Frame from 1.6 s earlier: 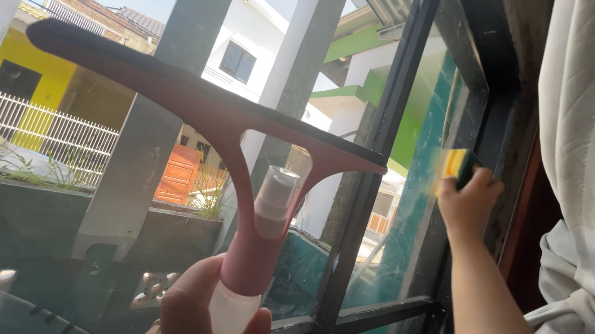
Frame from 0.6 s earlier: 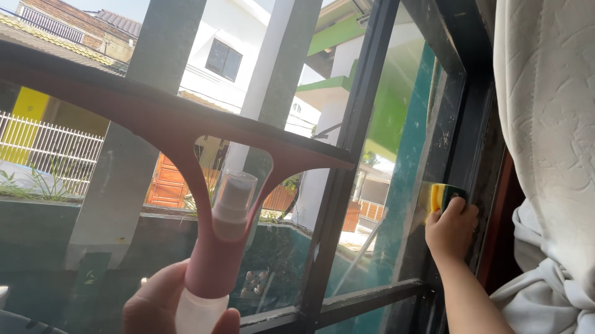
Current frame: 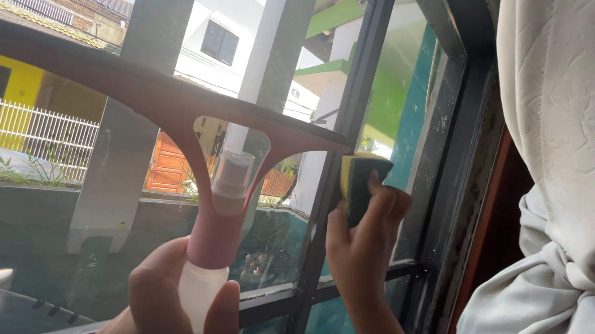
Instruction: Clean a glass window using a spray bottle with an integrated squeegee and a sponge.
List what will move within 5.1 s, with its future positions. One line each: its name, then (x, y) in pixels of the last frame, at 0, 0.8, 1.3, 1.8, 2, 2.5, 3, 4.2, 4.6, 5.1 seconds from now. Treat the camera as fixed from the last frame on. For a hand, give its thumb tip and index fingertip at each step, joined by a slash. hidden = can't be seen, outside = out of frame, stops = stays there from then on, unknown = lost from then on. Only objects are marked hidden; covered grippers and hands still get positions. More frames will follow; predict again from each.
pink squeegee with spray bottle handle: (223, 219) (225, 219) (224, 223) (202, 225) (202, 225) (214, 225) (212, 221) (155, 312) outside outside
yellow and green sponge: (363, 184) (427, 235) (367, 254) (436, 255) (453, 254) (448, 257) (450, 243) (442, 254) (411, 264) (317, 278)
left hand: (223, 290)/(169, 251) (225, 301)/(172, 258) (228, 302)/(173, 257) (212, 305)/(149, 263) (215, 306)/(155, 260) (217, 306)/(160, 259) (213, 308)/(162, 257) outside outside outside
right hand: (351, 203)/(378, 180) (422, 244)/(443, 240) (346, 278)/(375, 255) (426, 272)/(446, 263) (440, 264)/(462, 262) (440, 268)/(457, 253) (440, 256)/(469, 249) (431, 257)/(457, 255) (399, 271)/(425, 258) (295, 300)/(332, 273)

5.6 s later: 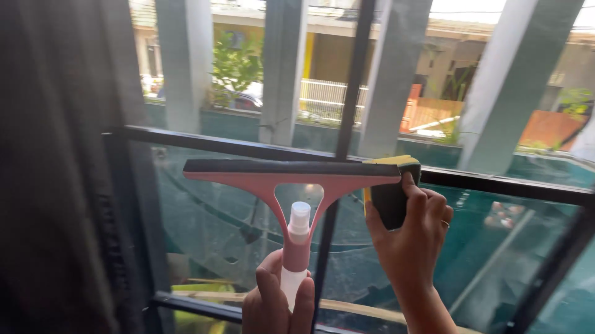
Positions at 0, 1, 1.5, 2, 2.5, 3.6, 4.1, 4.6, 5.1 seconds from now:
pink squeegee with spray bottle handle: (297, 247) (179, 281) (144, 310) outside outside outside outside outside outside
yellow and green sponge: (391, 192) (313, 187) (296, 176) (127, 171) (128, 235) (134, 248) (160, 193) (186, 313) (195, 248)
left hand: (306, 280)/(284, 253) (196, 309)/(173, 293) outside/(134, 325) outside outside outside outside outside outside
right hand: (369, 209)/(407, 181) (328, 212)/(303, 185) (312, 199)/(291, 171) (155, 192)/(120, 162) (137, 259)/(110, 236) (142, 274)/(115, 256) (169, 211)/(140, 193) (191, 333)/(170, 313) (210, 271)/(181, 256)

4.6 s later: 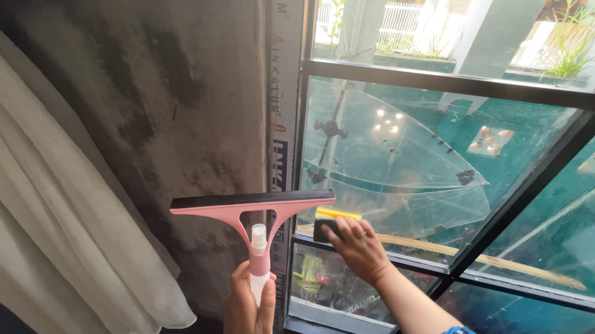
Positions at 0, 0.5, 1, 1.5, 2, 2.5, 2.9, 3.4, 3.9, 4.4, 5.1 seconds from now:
pink squeegee with spray bottle handle: (259, 259) (261, 261) (284, 250) (292, 246) (293, 251) (294, 249) (295, 247) (295, 249) stops
yellow and green sponge: (336, 225) (360, 172) (406, 125) (383, 201) (373, 247) (409, 160) (441, 117) (408, 201) (396, 251) (458, 146) (455, 188)
left hand: (268, 283)/(254, 262) (270, 287)/(256, 265) (293, 275)/(278, 255) (302, 271)/(288, 252) (304, 275)/(289, 256) (305, 273)/(290, 254) (306, 272)/(292, 253) stops
right hand: (340, 241)/(324, 224) (372, 192)/(351, 178) (407, 143)/(399, 125) (393, 217)/(376, 202) (384, 262)/(366, 246) (419, 179)/(406, 163) (442, 137)/(438, 120) (415, 216)/(402, 205) (407, 266)/(389, 251) (464, 168)/(459, 149) (460, 203)/(452, 192)

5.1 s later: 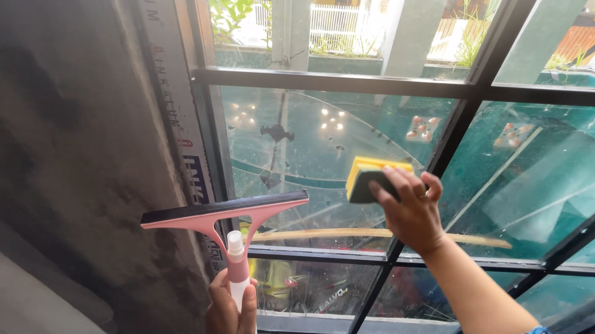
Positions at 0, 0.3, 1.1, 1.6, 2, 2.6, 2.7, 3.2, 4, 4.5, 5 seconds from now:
pink squeegee with spray bottle handle: (237, 265) (236, 267) (240, 264) (242, 262) (241, 262) (250, 264) (250, 265) (246, 267) (219, 285) (182, 303) (151, 313)
yellow and green sponge: (377, 181) (366, 222) (378, 188) (414, 125) (407, 161) (372, 239) (369, 246) (355, 264) (332, 254) (257, 261) (218, 275)
left hand: (250, 289)/(235, 272) (249, 291)/(234, 273) (253, 289)/(239, 271) (255, 286)/(240, 271) (255, 286)/(241, 270) (263, 289)/(248, 273) (263, 289)/(248, 273) (260, 291)/(244, 274) (234, 310)/(217, 293) (194, 330)/(179, 310) outside/(146, 320)
right hand: (384, 194)/(374, 185) (373, 236)/(361, 225) (396, 206)/(378, 193) (428, 135)/(417, 126) (418, 176)/(409, 166) (382, 253)/(372, 243) (381, 258)/(368, 249) (370, 280)/(352, 265) (338, 270)/(327, 260) (263, 278)/(251, 268) (231, 294)/(213, 279)

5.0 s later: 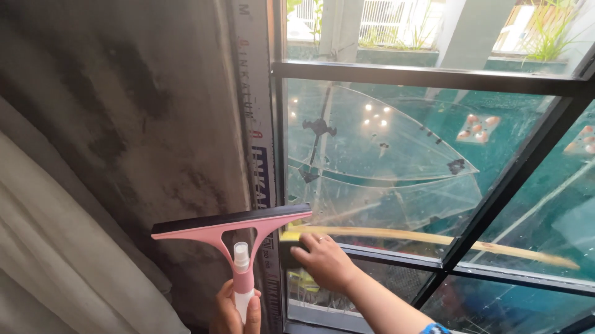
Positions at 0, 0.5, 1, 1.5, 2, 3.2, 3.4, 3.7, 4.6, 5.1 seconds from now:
pink squeegee with spray bottle handle: (243, 276) (219, 266) (195, 266) (190, 270) (207, 265) (317, 246) (320, 244) (323, 245) (208, 237) (176, 243)
yellow and green sponge: (297, 250) (309, 163) (259, 101) (272, 196) (288, 237) (446, 249) (452, 248) (448, 237) (271, 104) (251, 154)
left hand: (253, 299)/(238, 281) (231, 292)/(216, 271) (209, 291)/(194, 272) (203, 293)/(187, 276) (220, 288)/(205, 270) (330, 268)/(314, 251) (334, 267)/(317, 251) (335, 268)/(320, 252) (225, 260)/(208, 243) (190, 264)/(175, 250)
right hand: (310, 268)/(294, 252) (316, 190)/(310, 164) (268, 125)/(253, 99) (280, 215)/(263, 197) (296, 264)/(281, 236) (458, 267)/(445, 249) (464, 266)/(452, 247) (451, 258)/(449, 254) (290, 122)/(271, 102) (263, 170)/(245, 154)

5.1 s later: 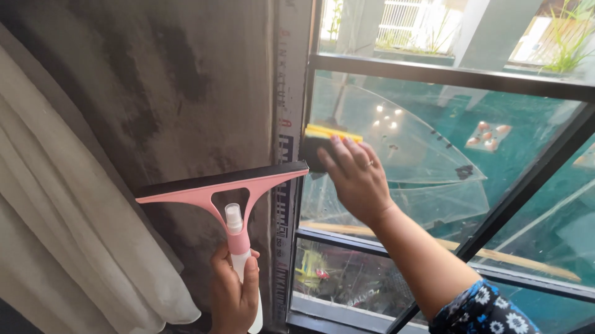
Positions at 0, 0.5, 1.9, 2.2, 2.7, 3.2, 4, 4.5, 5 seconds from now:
pink squeegee with spray bottle handle: (237, 237) (241, 243) (254, 238) (256, 240) (261, 245) (273, 245) (315, 213) (323, 219) (322, 222)
yellow and green sponge: (328, 148) (321, 215) (380, 110) (366, 161) (354, 229) (377, 223) (464, 120) (421, 203) (407, 239)
left hand: (252, 261)/(234, 244) (256, 266)/(241, 251) (267, 262)/(250, 244) (269, 263)/(253, 246) (274, 267)/(258, 249) (287, 269)/(271, 251) (329, 238)/(314, 222) (336, 242)/(322, 227) (336, 245)/(321, 230)
right hand: (338, 167)/(323, 148) (329, 230)/(318, 215) (386, 126)/(377, 111) (372, 176)/(362, 162) (362, 243)/(350, 228) (390, 241)/(376, 225) (467, 137)/(465, 122) (428, 214)/(420, 202) (415, 251)/(402, 237)

